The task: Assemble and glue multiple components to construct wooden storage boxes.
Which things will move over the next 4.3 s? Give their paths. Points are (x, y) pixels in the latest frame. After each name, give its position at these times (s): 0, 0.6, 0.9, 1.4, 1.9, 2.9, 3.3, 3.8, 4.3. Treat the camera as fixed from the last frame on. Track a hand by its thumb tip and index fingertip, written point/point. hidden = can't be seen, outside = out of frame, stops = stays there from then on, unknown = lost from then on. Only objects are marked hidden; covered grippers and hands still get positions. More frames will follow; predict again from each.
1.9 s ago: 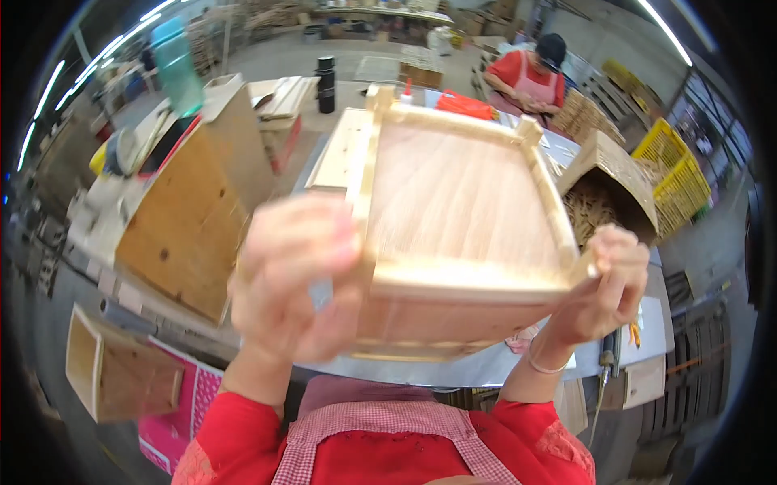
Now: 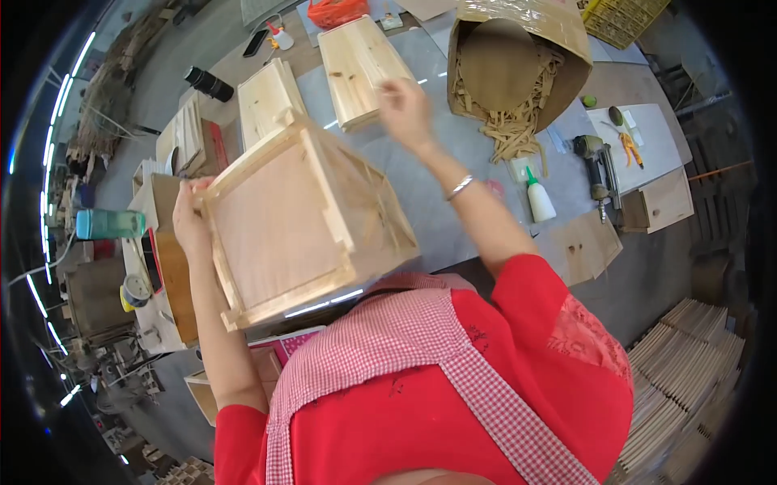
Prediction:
tapered wooden box: (303, 224) (303, 229) (302, 212) (279, 219) (279, 219) (282, 234) (290, 231) (281, 241) (306, 214)
tan rubber band: hidden (446, 146) (426, 53) (243, 256) (279, 246) (301, 285) (312, 278) (295, 286) (320, 256)
tan rubber band: (388, 218) (389, 218) hidden hidden hidden (310, 304) (332, 302) (336, 297) (339, 293)
left hand: (185, 181)/(206, 182) (179, 190)/(200, 193) (195, 175)/(195, 158) (211, 285)/(206, 283) (233, 296)/(221, 292) (243, 313)/(230, 283) (284, 295)/(237, 254) (360, 234)/(330, 197) (221, 234)/(220, 214)
right hand: (378, 91)/(380, 86) (449, 153)/(453, 158) (408, 81)/(416, 88) (285, 225)/(311, 213) (395, 210)/(422, 179) (371, 249)/(363, 197) (359, 220)/(377, 215) (344, 233)/(368, 225) (333, 155)/(339, 131)

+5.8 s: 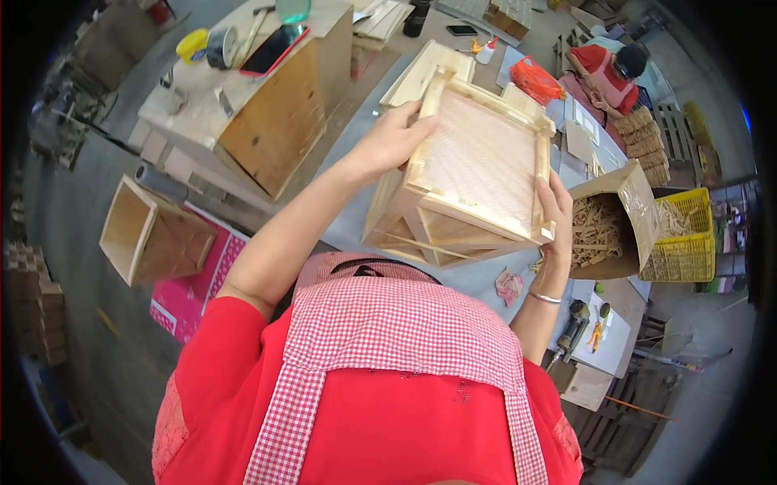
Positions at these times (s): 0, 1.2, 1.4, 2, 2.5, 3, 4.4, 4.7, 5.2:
tapered wooden box: (467, 170) (449, 120) (463, 103) (455, 140) (451, 142) (442, 146) (461, 132) (474, 147) (451, 142)
tan rubber band: (474, 221) hidden hidden (410, 228) (405, 231) (389, 229) hidden hidden hidden
tan rubber band: (425, 246) hidden hidden (447, 183) (385, 139) (377, 167) (409, 100) (405, 102) (478, 63)
left hand: (436, 119)/(433, 112) (402, 21)/(443, 46) (373, 18)/(422, 44) (358, 149)/(377, 140) (384, 117)/(393, 112) (363, 131)/(372, 124) (425, 35)/(421, 40) (420, 43)/(422, 42) (398, 36)/(397, 39)
right hand: (540, 183)/(538, 167) (553, 130)/(526, 115) (566, 144)/(533, 119) (520, 214)/(510, 194) (471, 182)/(463, 152) (414, 180)/(395, 161) (415, 190)/(401, 164) (458, 164)/(454, 131) (549, 106)/(540, 102)

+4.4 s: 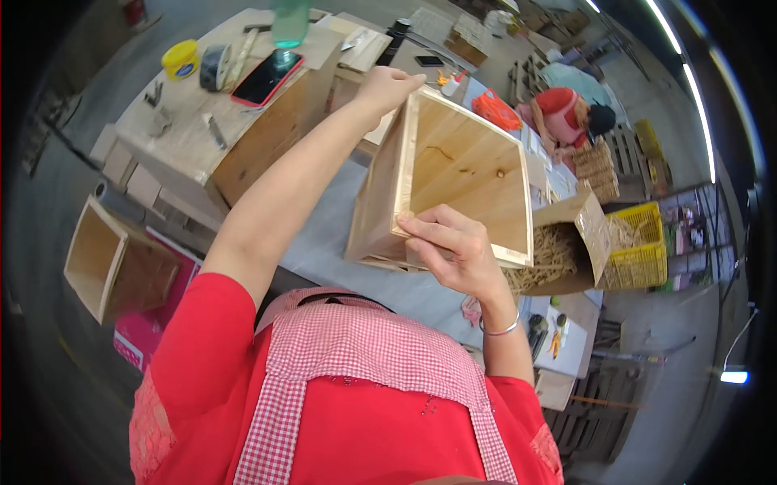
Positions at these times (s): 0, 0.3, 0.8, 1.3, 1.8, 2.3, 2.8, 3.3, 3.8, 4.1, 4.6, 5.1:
tapered wooden box: (447, 182) (451, 188) (445, 186) (455, 183) (462, 193) (478, 200) (487, 201) (539, 204) (441, 188) (443, 188) (451, 216) (218, 429)
tan rubber band: (404, 152) (388, 146) (459, 111) (491, 170) (494, 167) (523, 204) (514, 244) hidden hidden hidden hidden hidden
left hand: (417, 83)/(410, 85) (408, 88)/(408, 87) (389, 80)/(386, 82) (504, 156)/(486, 123) (507, 160)/(489, 128) (512, 159)/(493, 125) (516, 171)/(502, 129) (527, 273)/(533, 229) (398, 78)/(386, 86) (393, 80)/(387, 86) (386, 193)/(368, 187) (219, 469)/(203, 448)
right hand: (417, 242)/(407, 220) (454, 217)/(452, 188) (519, 152)/(509, 147) (494, 153)/(483, 163) (506, 142)/(495, 151) (523, 227)/(515, 212) (515, 244)/(519, 225) (512, 252)/(512, 230) (513, 158)/(511, 140) (510, 156)/(507, 138) (513, 214)/(503, 191) (286, 318)/(248, 299)

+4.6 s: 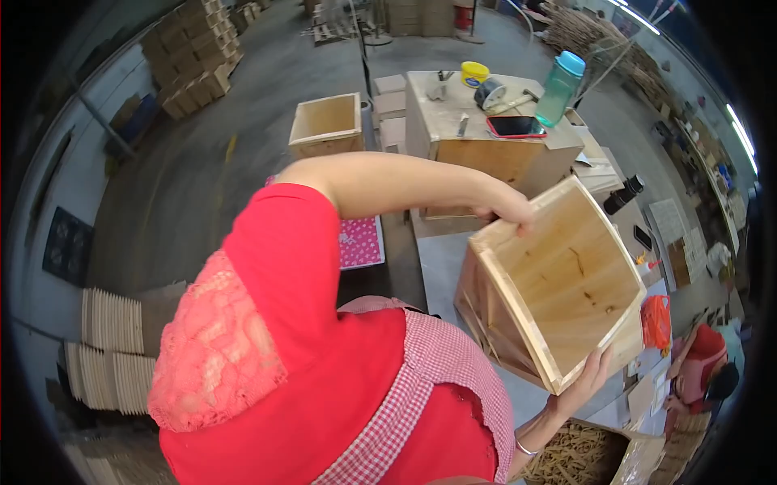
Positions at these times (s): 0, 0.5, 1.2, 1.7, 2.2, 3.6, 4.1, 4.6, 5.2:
tapered wooden box: (552, 285) (292, 208) (256, 162) (267, 167) stops
bunch of knotted wooden panels: (609, 348) (609, 348) (609, 348) (609, 348) (609, 348) (595, 349) (478, 344) (469, 333) (467, 296)
left hand: (525, 239)/(520, 236) (236, 240)/(247, 230) (252, 174)/(260, 175) (254, 163)/(266, 166) (392, 247)/(395, 247) (563, 340)/(556, 332) (425, 309)/(426, 307) (411, 313)/(414, 316) (397, 297)/(408, 278)
right hand: (599, 351)/(607, 335) (399, 214)/(394, 189) (408, 328)/(410, 330) (408, 369)/(405, 376) (339, 363)/(344, 366) (577, 396)/(564, 404) (436, 382)/(433, 392) (531, 333)/(543, 336) (555, 302)/(572, 299)

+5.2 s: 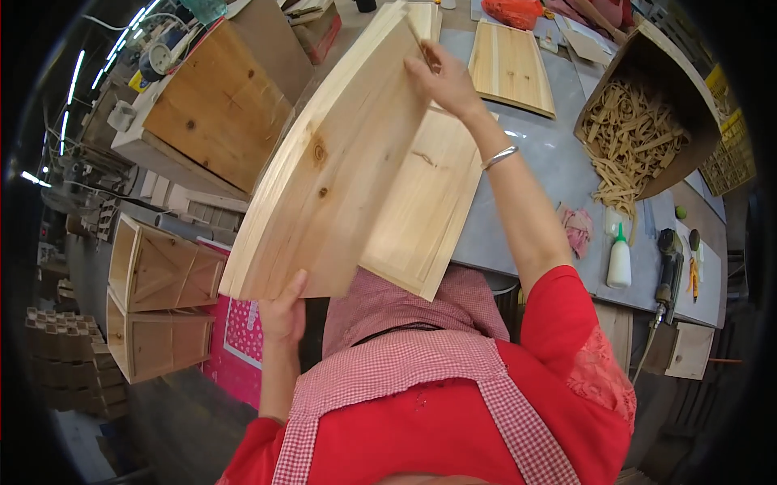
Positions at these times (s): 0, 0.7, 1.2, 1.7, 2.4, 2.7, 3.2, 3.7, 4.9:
bunch of knotted wooden panels: (346, 176) (398, 197) (376, 153) (398, 219) (325, 193) (397, 216) (411, 207) (408, 201) (412, 198)
pink rag: (574, 228) (574, 228) (571, 218) (574, 210) (394, 191) (566, 187) (574, 200) stops
left hand: (296, 272)/(281, 246) (370, 285)/(396, 259) (345, 243)/(338, 219) (326, 263)/(333, 249) (261, 280)/(272, 261) (321, 254)/(329, 242) (352, 257)/(348, 250) (359, 265)/(346, 250) (309, 199)/(294, 183)
right hand: (409, 62)/(418, 47) (510, 220)/(514, 210) (560, 221)/(569, 208) (559, 211)/(568, 202) (381, 199)/(374, 187) (551, 190)/(555, 174) (477, 137)/(486, 129) (460, 137)/(470, 128) (470, 138)/(481, 127)

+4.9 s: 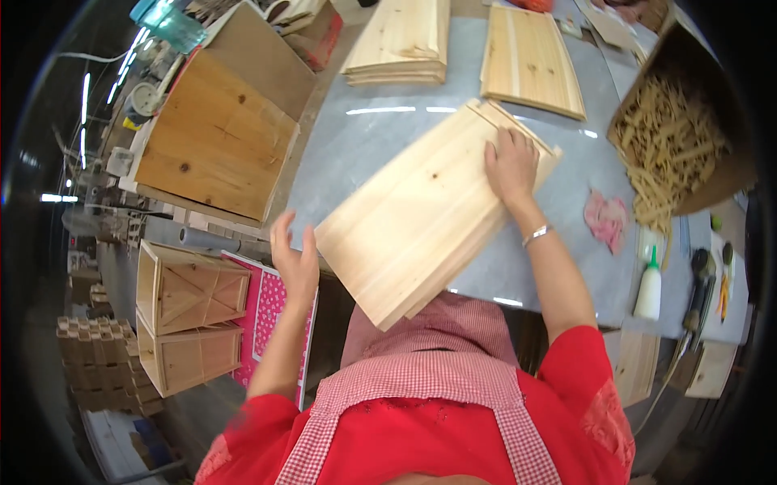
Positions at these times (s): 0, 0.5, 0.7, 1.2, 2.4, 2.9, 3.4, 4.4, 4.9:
bunch of knotted wooden panels: (427, 212) (430, 211) (432, 205) (434, 204) (445, 245) (457, 254) (455, 255) (455, 253) (456, 238)
wooden panels with dark corner knot: (401, 34) (397, 28) (398, 31) (397, 33) (359, 198) (389, 218) (395, 216) (406, 205) (409, 208)
cross-braced wooden panels: hidden hidden hidden (378, 48) (378, 48) (378, 48) (378, 48) (384, 31) (377, 49)
left hand: (313, 229)/(296, 213) (377, 69)/(348, 46) (368, 72)/(348, 52) (349, 58)/(347, 65) (266, 241)/(286, 226) (302, 249)/(319, 240) (307, 244)/(297, 240) (371, 88)/(383, 69) (385, 94)/(388, 82)
right hand: (488, 145)/(500, 130) (492, 150)/(503, 131) (493, 153)/(504, 132) (494, 151)/(505, 131) (512, 125)/(508, 118) (515, 115)/(508, 120) (494, 138)/(504, 127) (494, 143)/(504, 130) (487, 150)/(497, 137)

